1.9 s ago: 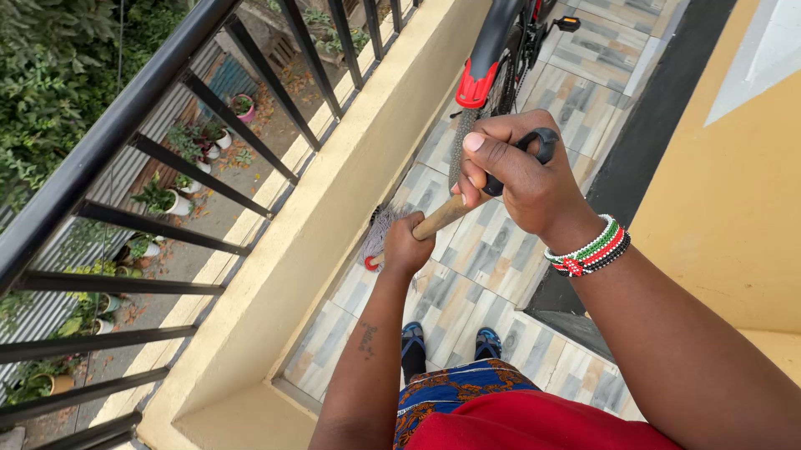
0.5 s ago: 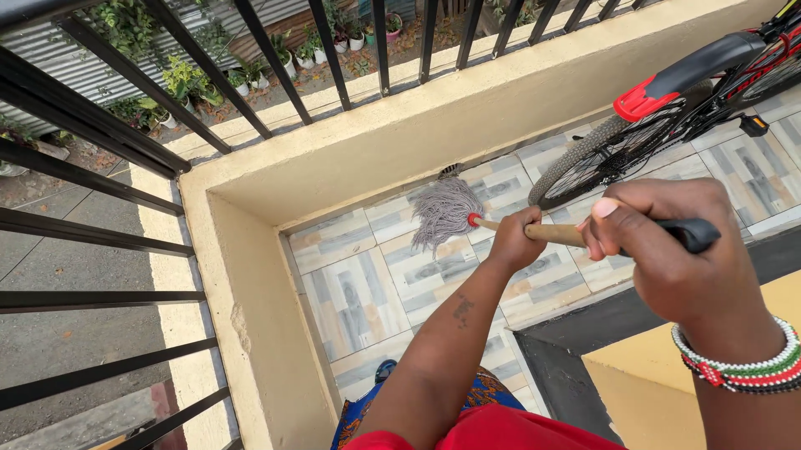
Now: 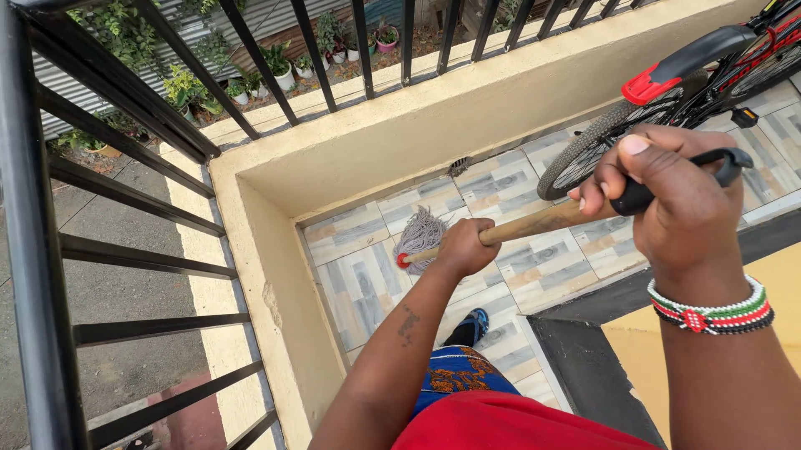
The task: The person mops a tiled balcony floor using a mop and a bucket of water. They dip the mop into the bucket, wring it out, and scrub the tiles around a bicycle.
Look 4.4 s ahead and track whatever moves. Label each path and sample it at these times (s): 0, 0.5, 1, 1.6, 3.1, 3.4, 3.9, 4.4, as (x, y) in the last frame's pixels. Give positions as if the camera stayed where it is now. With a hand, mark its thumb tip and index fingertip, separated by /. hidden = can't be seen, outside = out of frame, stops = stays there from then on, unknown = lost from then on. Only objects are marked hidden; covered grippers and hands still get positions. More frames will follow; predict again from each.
string mop with wooden handle: (513, 230) (417, 293) (525, 373) (678, 398) outside outside outside outside
left hand: (496, 242)/(493, 244) (406, 282)/(397, 286) (511, 337)/(488, 342) (624, 431)/(618, 422) outside outside outside outside
right hand: (636, 141)/(616, 195) (489, 268)/(486, 309) (683, 422)/outside outside unknown

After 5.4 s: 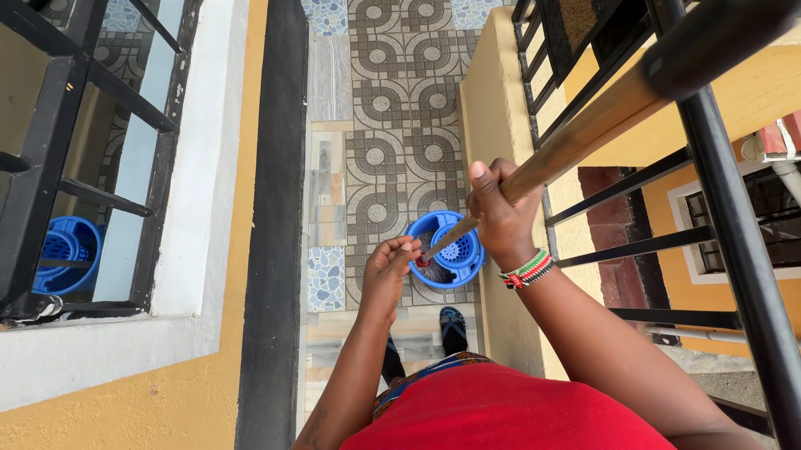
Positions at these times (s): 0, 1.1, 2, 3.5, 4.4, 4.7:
string mop with wooden handle: (538, 169) (455, 184) (435, 147) (325, 241) (335, 297) (334, 305)
blue mop bucket with wringer: (444, 250) (444, 250) (444, 250) (358, 254) (290, 207) (290, 207)
left hand: (406, 244)/(411, 239) (403, 248)/(409, 242) (391, 250)/(397, 245) (356, 229)/(357, 244) (351, 286)/(344, 277) (339, 300)/(334, 292)
right hand: (471, 169)/(485, 203) (406, 183)/(431, 206) (393, 175)/(420, 199) (177, 192)/(267, 222) (299, 258)/(343, 267) (291, 247)/(334, 258)

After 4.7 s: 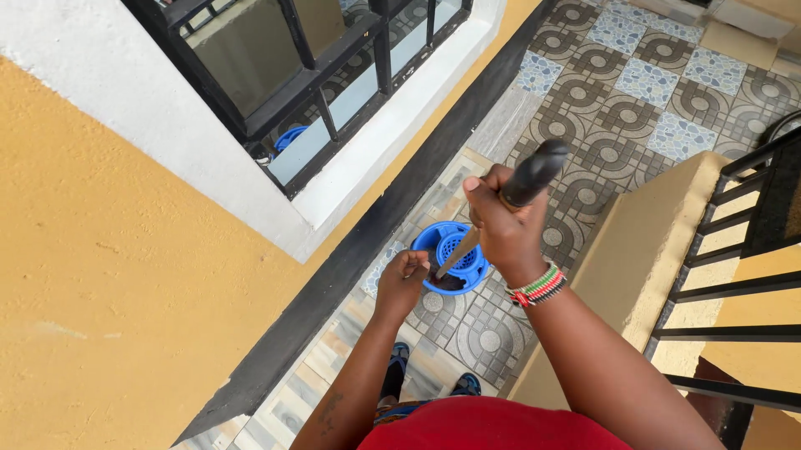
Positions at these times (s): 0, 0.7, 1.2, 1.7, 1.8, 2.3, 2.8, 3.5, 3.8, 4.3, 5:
string mop with wooden handle: (466, 246) (507, 208) (543, 158) (544, 118) (530, 133) (503, 199) (503, 95) (510, 57) (536, 58) (540, 120) (556, 112)
left hand: (428, 263)/(426, 255) (434, 254)/(434, 249) (456, 190)/(458, 189) (442, 185)/(444, 186) (437, 183)/(439, 185) (414, 198)/(416, 200) (442, 205)/(435, 191) (504, 111)/(498, 114) (542, 98)/(530, 97) (519, 167)/(509, 146) (527, 162)/(530, 149)
right hand: (469, 181)/(492, 212) (468, 197)/(482, 219) (494, 147)/(513, 168) (496, 125)/(505, 148) (485, 126)/(493, 149) (447, 198)/(457, 212) (456, 103)/(463, 131) (483, 73)/(492, 23) (520, 60)/outside (517, 136)/(520, 107) (512, 134)/(540, 117)

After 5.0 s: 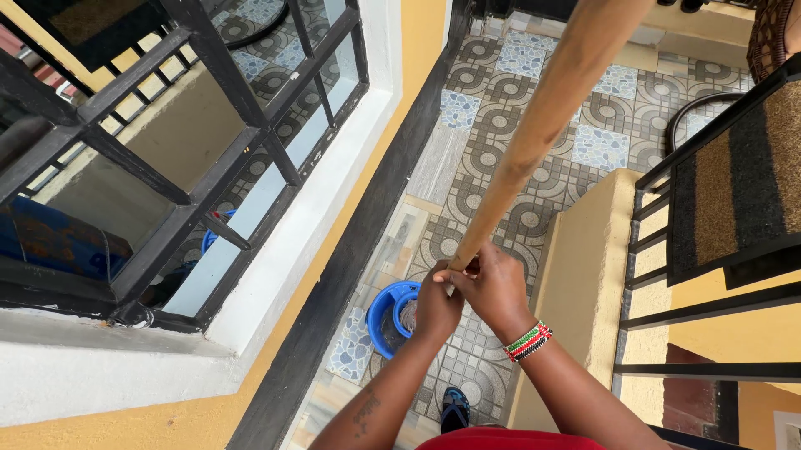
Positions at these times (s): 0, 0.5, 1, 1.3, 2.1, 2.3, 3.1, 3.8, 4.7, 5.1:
string mop with wooden handle: (476, 238) (470, 235) (500, 230) (496, 226) (510, 233) (504, 250) (533, 218) (484, 242) (400, 169) (387, 194)
left hand: (461, 283)/(461, 270) (458, 279)/(457, 254) (465, 301)/(472, 301) (457, 305)/(449, 307) (457, 306)/(450, 308) (460, 314)/(453, 315) (475, 289)/(472, 298) (474, 287)/(466, 288) (429, 268)/(415, 275) (362, 300)/(355, 286)
right hand: (437, 277)/(461, 254) (439, 279)/(444, 255) (474, 280)/(497, 288) (453, 232)/(486, 257) (485, 232)/(487, 254) (539, 272)/(484, 267) (547, 258)/(522, 273) (495, 155)/(507, 191) (315, 161)/(356, 191) (359, 206)/(377, 194)

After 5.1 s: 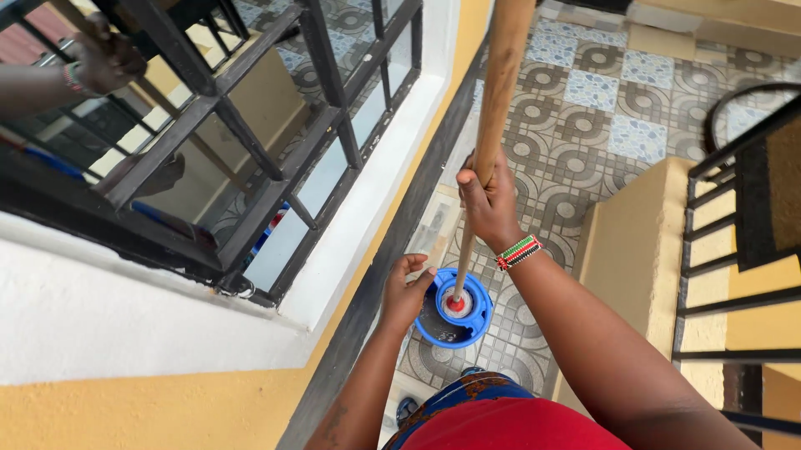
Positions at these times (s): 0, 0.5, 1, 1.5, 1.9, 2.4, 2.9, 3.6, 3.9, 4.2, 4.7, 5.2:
string mop with wooden handle: (484, 162) (408, 251) outside outside outside outside outside outside outside outside outside outside
left hand: (434, 271)/(424, 258) (403, 356)/(400, 351) outside outside outside unknown
right hand: (460, 175)/(469, 164) (413, 269)/(398, 269) outside outside unknown

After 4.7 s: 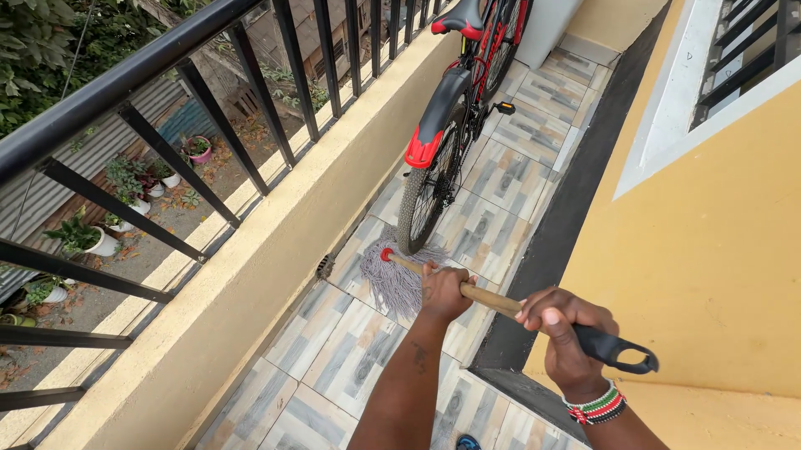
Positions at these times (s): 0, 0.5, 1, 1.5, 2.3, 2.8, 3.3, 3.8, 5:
string mop with wooden handle: (482, 296) (464, 303) (513, 326) (509, 260) (534, 314) (396, 310) (345, 355) (365, 332) (356, 371)
left hand: (476, 277)/(467, 287) (454, 287)/(444, 300) (509, 309)/(495, 315) (527, 297)/(520, 263) (537, 299)/(523, 309) (395, 291)/(393, 304) (344, 348)/(345, 365) (362, 305)/(365, 322) (352, 353)/(358, 367)
right hand: (549, 309)/(544, 333) (539, 313)/(538, 336) (606, 366)/(641, 381) (524, 315)/(545, 319) (598, 287)/(596, 321) (431, 273)/(436, 297) (351, 304)/(373, 322) (382, 320)/(401, 327) (371, 312)/(384, 332)

